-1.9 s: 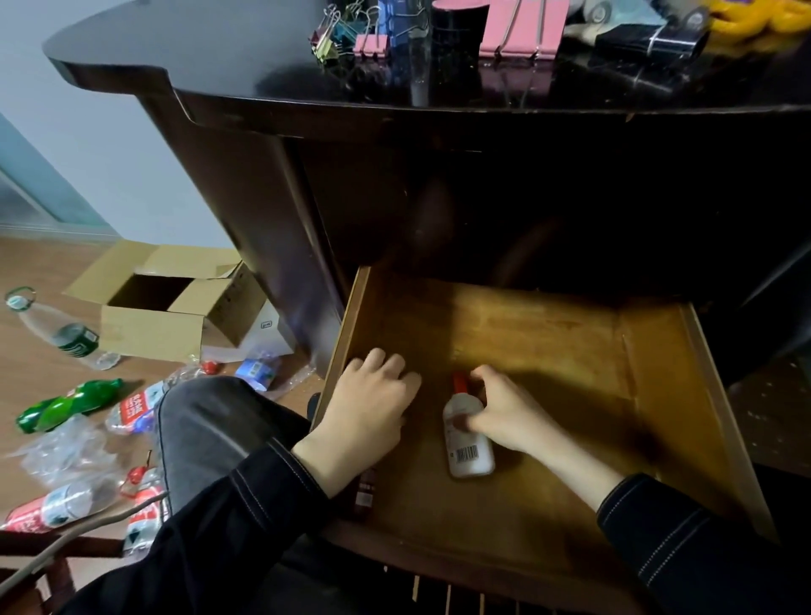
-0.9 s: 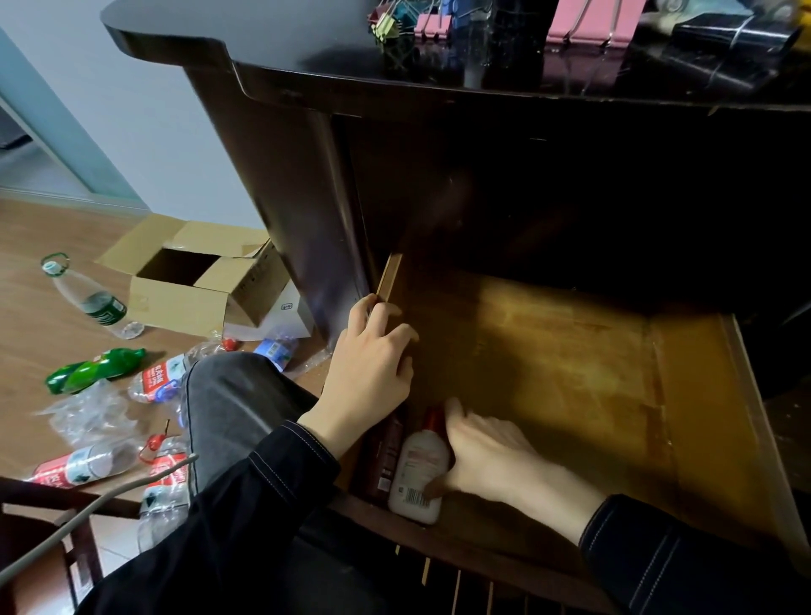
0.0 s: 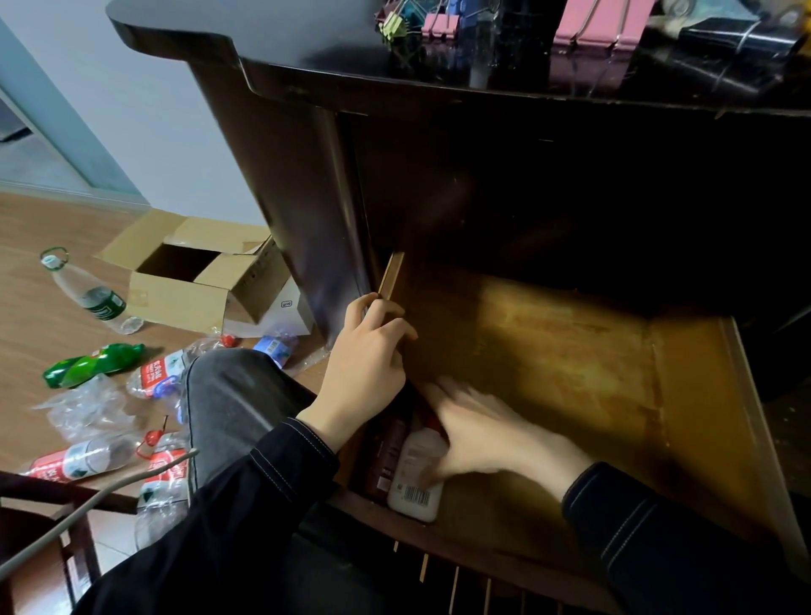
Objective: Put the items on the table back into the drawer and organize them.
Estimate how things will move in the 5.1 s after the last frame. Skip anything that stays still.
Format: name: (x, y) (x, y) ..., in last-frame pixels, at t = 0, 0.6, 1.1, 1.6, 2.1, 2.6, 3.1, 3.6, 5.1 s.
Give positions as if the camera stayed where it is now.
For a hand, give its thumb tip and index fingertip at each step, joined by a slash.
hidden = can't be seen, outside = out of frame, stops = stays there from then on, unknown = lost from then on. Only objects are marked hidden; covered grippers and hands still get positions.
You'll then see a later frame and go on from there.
left hand: (385, 356)/(410, 338) (401, 347)/(411, 334) (443, 176)/(447, 150) outside outside outside outside outside (692, 89)/(624, 169)
right hand: (414, 485)/(412, 379) (434, 468)/(429, 390) (565, 186)/(568, 170) (600, 61)/(599, 67) outside outside outside outside outside

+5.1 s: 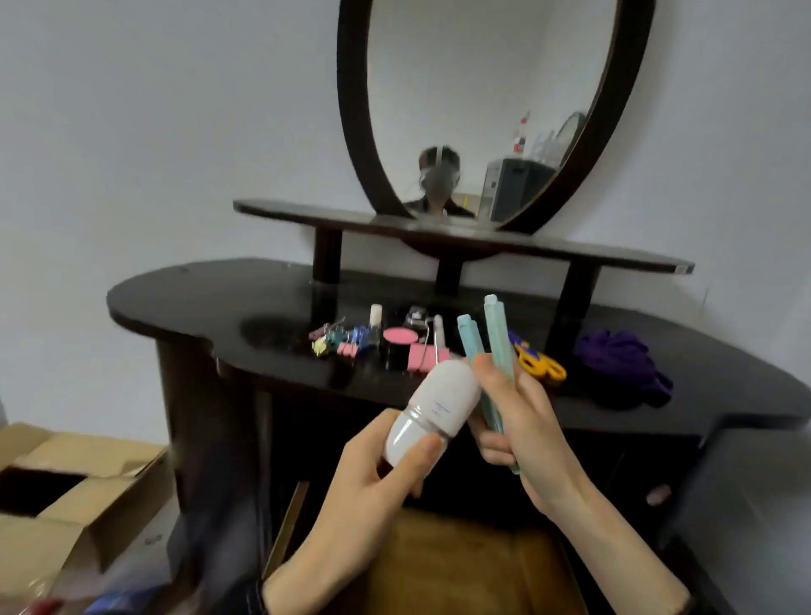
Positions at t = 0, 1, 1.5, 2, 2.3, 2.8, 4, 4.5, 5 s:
white capsule-shaped bottle with silver band: (432, 413) outside outside stops
pale teal sealing clip: (503, 368) outside outside (430, 607) (489, 591) (482, 602) outside outside outside
light blue sealing clip: (479, 368) outside outside (409, 583) (449, 596) (429, 608) outside outside outside
left hand: (440, 442)/(429, 463) outside outside (409, 564)/(406, 590) (435, 541)/(436, 557) (433, 555)/(434, 570) (449, 586)/(447, 605) (456, 596)/(453, 610) outside
right hand: (467, 361)/(457, 377) outside outside (401, 595)/(393, 598) (466, 580)/(458, 579) (474, 584)/(467, 577) outside outside (466, 598)/(456, 603)

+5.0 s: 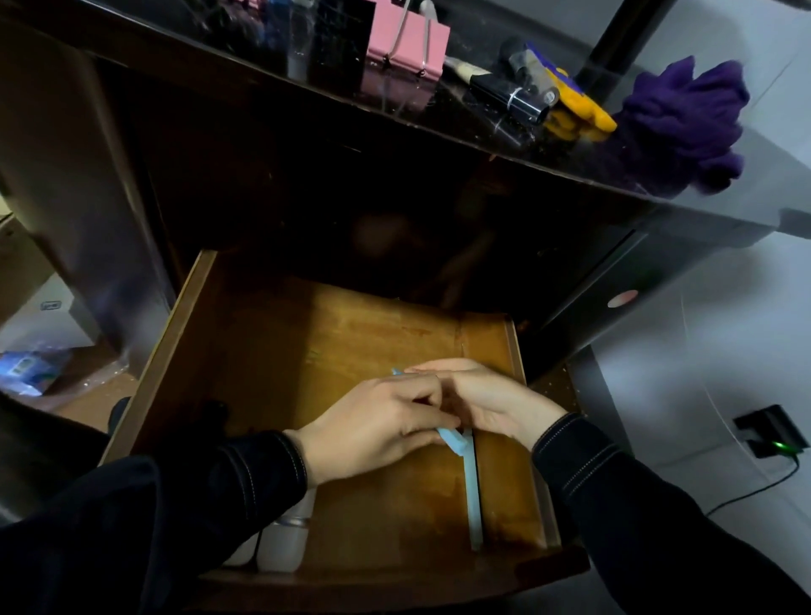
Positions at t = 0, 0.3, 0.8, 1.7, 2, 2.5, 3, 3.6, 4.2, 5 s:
light blue sealing clip: (441, 426) (443, 409) (451, 457) (466, 498) (467, 498) (466, 488) stops
left hand: (445, 436)/(463, 418) (422, 423)/(449, 401) (384, 430)/(398, 425) (386, 431)/(399, 423) (386, 423)/(392, 415) (429, 297)/(432, 282) outside outside outside outside
right hand: (410, 378)/(398, 380) (433, 384)/(429, 356) (443, 433)/(437, 404) (459, 457)/(462, 428) (446, 451)/(456, 421) (553, 227)/(571, 268) (491, 81)/(494, 71) (520, 66)/(519, 54) outside outside

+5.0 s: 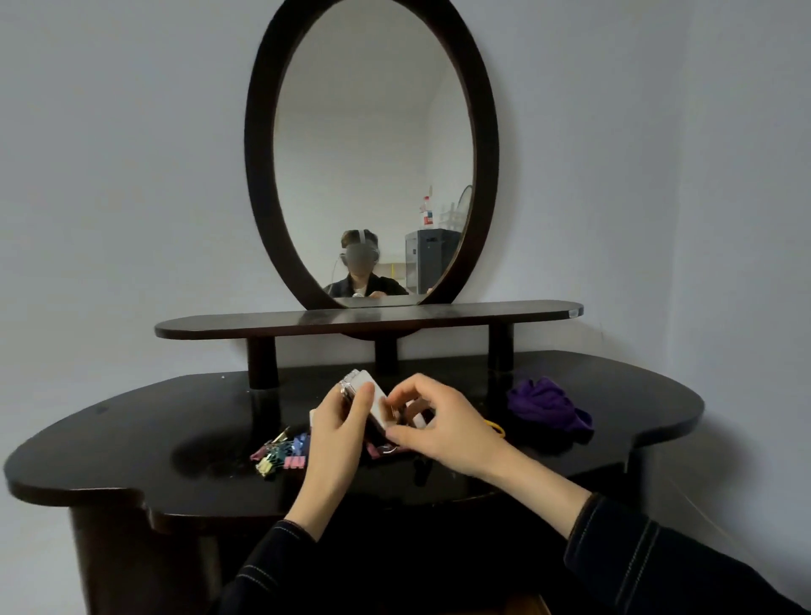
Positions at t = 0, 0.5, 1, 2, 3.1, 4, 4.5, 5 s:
black and white stapler: (370, 399) (377, 424) (385, 465) outside outside outside outside outside
blue scissors with orange handles: (494, 429) (479, 416) (507, 426) outside outside outside outside outside
left hand: (370, 385)/(377, 403) (375, 387)/(382, 410) (419, 440)/(408, 450) outside outside outside outside outside
right hand: (386, 427)/(387, 403) (477, 421)/(496, 417) (519, 434)/(515, 416) outside outside outside outside outside

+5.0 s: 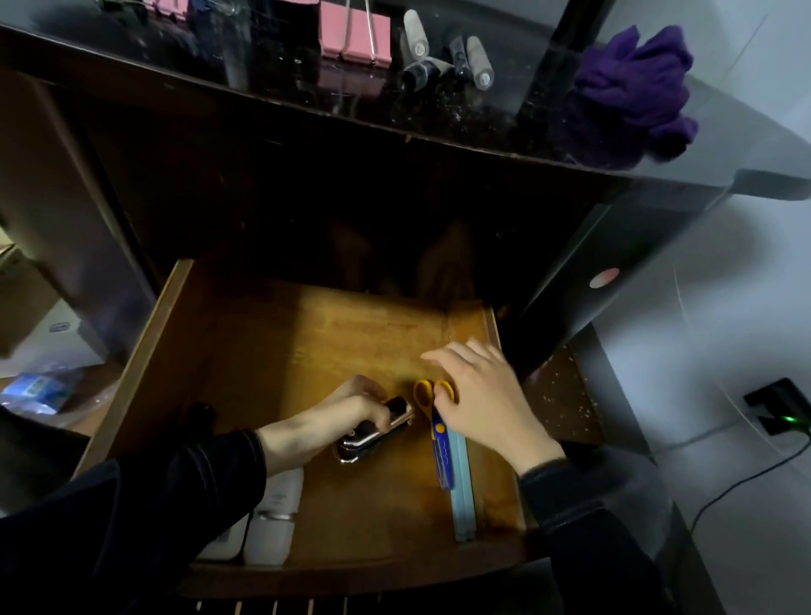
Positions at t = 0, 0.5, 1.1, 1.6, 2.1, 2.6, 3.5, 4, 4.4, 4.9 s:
black and white stapler: (374, 430) (377, 388) (389, 457) (394, 466) (415, 497) (421, 499) stops
blue scissors with orange handles: (438, 429) (438, 429) (438, 429) (438, 429) (438, 429) (427, 428) (431, 430) (434, 430) (436, 431) (435, 445)
left hand: (391, 425)/(389, 395) (375, 368)/(360, 357) (402, 430)/(397, 409) (403, 488)/(400, 410) (417, 513)/(414, 439) (420, 515)/(410, 448) (426, 520)/(415, 454) (426, 518)/(415, 451) (426, 515)/(414, 452) (412, 392)/(400, 368)
right hand: (431, 384)/(419, 355) (376, 422)/(396, 404) (466, 350)/(462, 349) (466, 348)/(462, 349) (453, 379)/(447, 367) (444, 468)/(426, 384) (441, 469)/(428, 389) (442, 471)/(429, 389) (448, 475)/(429, 390) (435, 352)/(426, 311)

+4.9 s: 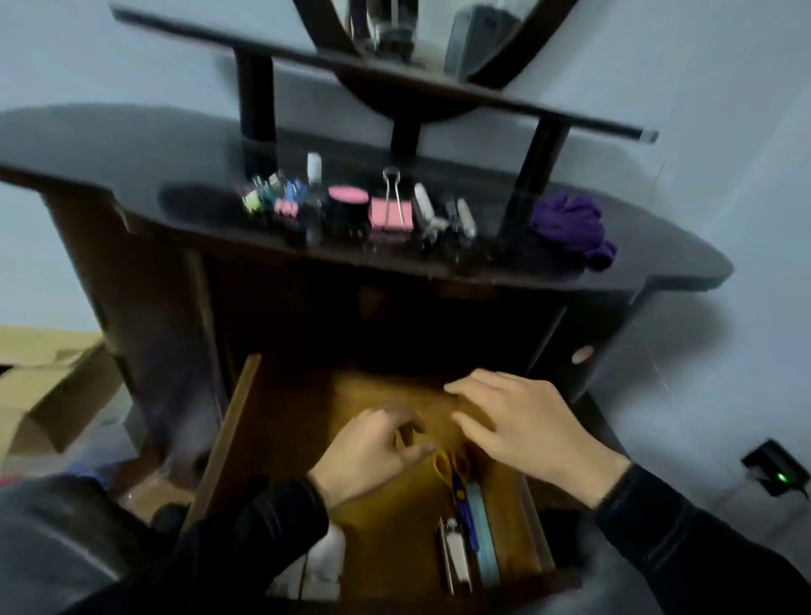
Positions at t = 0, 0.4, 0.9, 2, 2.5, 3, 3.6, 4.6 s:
grey pen: (465, 218) (465, 218) hidden (522, 186) (519, 209) (456, 451) (423, 497) (433, 553)
pale pink pen: (423, 203) (423, 203) (423, 203) hidden (434, 225) (392, 421) (371, 459) (374, 459)
left hand: (437, 446)/(425, 429) (406, 264)/(405, 269) (442, 231)/(430, 217) (448, 186)/(435, 174) (432, 241)/(472, 203) (403, 416)/(405, 430) (385, 445)/(387, 455) (388, 447)/(390, 456)
right hand: (453, 409)/(444, 381) (452, 212)/(456, 209) (462, 192)/(481, 210) (507, 183)/(507, 209) (518, 202)/(518, 177) (436, 421)/(433, 411) (408, 470)/(412, 456) (420, 542)/(426, 508)

